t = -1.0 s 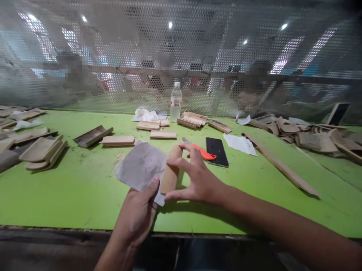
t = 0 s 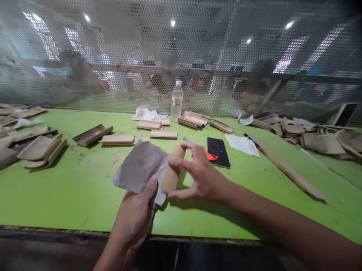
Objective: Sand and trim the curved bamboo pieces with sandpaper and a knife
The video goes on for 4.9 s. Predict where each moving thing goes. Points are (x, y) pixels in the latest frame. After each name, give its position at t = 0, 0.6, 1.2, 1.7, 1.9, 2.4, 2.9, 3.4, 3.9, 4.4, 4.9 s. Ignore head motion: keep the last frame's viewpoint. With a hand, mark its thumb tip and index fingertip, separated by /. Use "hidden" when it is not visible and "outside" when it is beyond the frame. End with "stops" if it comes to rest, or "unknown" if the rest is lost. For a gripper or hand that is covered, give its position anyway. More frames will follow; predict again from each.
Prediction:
curved light bamboo piece: (173, 169) (174, 164) (168, 180) (165, 189) (172, 168) (169, 183) (168, 185) (168, 179) (165, 187) (163, 192) (162, 200)
left hand: (161, 175)/(161, 174) (162, 177)/(159, 168) (159, 175)/(156, 169) (158, 174)/(157, 168) (159, 174)/(156, 169) (156, 175)/(154, 172) (159, 175)/(158, 170) stops
right hand: (169, 205)/(167, 169) (166, 204)/(166, 168) (168, 204)/(167, 168) (167, 210)/(165, 170) (166, 206)/(164, 169) (169, 227)/(161, 184) (169, 221)/(161, 177) (168, 203)/(166, 167) (167, 213)/(162, 172) (167, 216)/(161, 174) (171, 223)/(159, 179)

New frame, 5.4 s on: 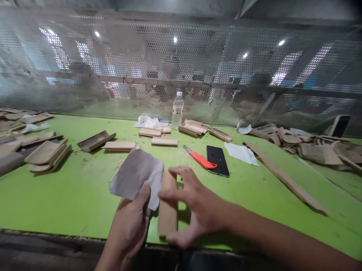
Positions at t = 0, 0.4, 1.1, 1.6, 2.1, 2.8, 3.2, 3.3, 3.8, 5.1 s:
grey sandpaper sheet: (139, 177) (143, 176) (144, 175) (144, 175) (146, 175) (144, 176) (147, 173) (146, 174) (146, 177) hidden
curved light bamboo piece: (168, 203) (167, 200) (165, 205) (164, 210) (164, 204) (162, 211) (167, 190) (161, 210) (180, 168) (177, 179)
left hand: (157, 180)/(154, 177) (159, 181)/(158, 182) (159, 180)/(159, 187) (162, 182)/(161, 181) (162, 183)/(160, 181) (162, 182)/(162, 182) (162, 181)/(161, 180) (162, 181)/(161, 179) (155, 180)/(156, 179) unknown
right hand: (174, 238)/(162, 190) (174, 235)/(162, 188) (170, 247)/(160, 177) (171, 241)/(165, 195) (169, 241)/(165, 186) (169, 240)/(162, 194) (166, 238)/(160, 192) (166, 242)/(159, 195) (186, 167)/(174, 162) (192, 159)/(166, 180)

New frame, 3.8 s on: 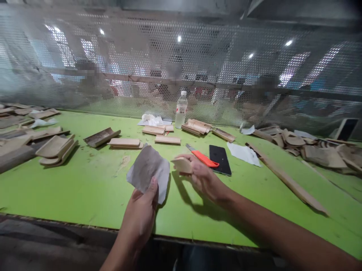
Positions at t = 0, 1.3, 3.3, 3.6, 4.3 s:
grey sandpaper sheet: (149, 172) hidden (153, 175) (151, 175) (154, 177)
curved light bamboo piece: (183, 165) (180, 175) (173, 180) (170, 183) (188, 161)
right hand: (189, 163)/(176, 159) (195, 157)/(168, 176) (170, 199)/(174, 178) (168, 201)/(173, 178) (180, 170)/(186, 158)

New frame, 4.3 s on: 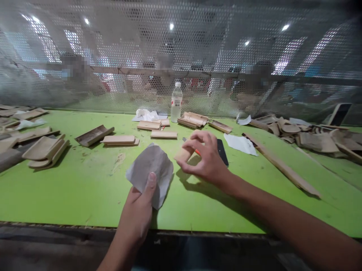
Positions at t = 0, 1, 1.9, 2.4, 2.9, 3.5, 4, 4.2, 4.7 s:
grey sandpaper sheet: (150, 173) (167, 155) (160, 162) (160, 164) (161, 164) (164, 166) (163, 170) (163, 173) (163, 168)
curved light bamboo piece: (184, 154) (186, 145) (192, 142) (194, 160) (190, 165) (190, 149) (171, 161) (174, 165) (174, 164)
left hand: (157, 172)/(155, 171) (169, 153)/(168, 156) (159, 145)/(158, 151) (161, 145)/(157, 153) (162, 147)/(157, 155) (163, 147)/(164, 150) (169, 156)/(167, 157) (172, 161)/(169, 161) (178, 162)/(173, 163)
right hand: (177, 165)/(183, 152) (182, 156)/(187, 140) (213, 130)/(181, 140) (190, 144)/(177, 152) (185, 159)/(177, 160) (184, 161)/(184, 143) (178, 166)/(176, 147) (173, 184)/(179, 144) (169, 185)/(175, 141)

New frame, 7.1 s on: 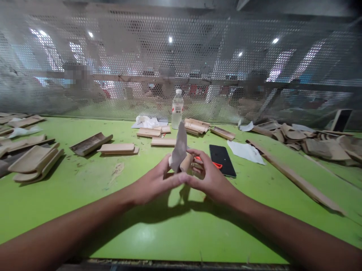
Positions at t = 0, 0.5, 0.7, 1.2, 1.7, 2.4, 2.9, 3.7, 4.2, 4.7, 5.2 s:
grey sandpaper sheet: (180, 147) (166, 152) stops
curved light bamboo piece: (187, 162) (178, 171) (183, 164) (186, 160) (186, 157) (180, 164) (187, 159) (179, 168) (178, 163) (173, 171) (182, 164)
left hand: (189, 176)/(190, 160) (174, 159)/(176, 157) (176, 161)/(179, 154) (171, 160)/(175, 155) (170, 159)/(175, 156) (171, 160)/(176, 156) (172, 162)/(177, 157) (170, 159)/(174, 156) stops
right hand: (181, 177)/(186, 151) (172, 195)/(178, 156) (176, 186)/(181, 155) (176, 182)/(183, 154) (175, 184)/(184, 155) (173, 188)/(183, 161) (175, 184)/(188, 159) (173, 186)/(182, 159) (172, 180)/(183, 157) (169, 189)/(178, 160) (174, 185)/(183, 157)

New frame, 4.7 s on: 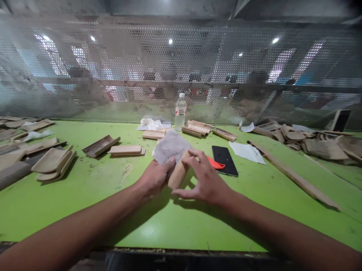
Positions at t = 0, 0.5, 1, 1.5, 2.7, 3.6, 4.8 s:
curved light bamboo piece: (180, 170) (188, 163) (192, 160) (192, 159) (192, 158) (181, 176) (195, 156)
right hand: (177, 186)/(185, 160) (182, 183)/(189, 157) (183, 183)/(191, 158) (182, 181)/(191, 158) (183, 178)/(193, 156) (181, 194)/(183, 163) (189, 171)/(196, 146)

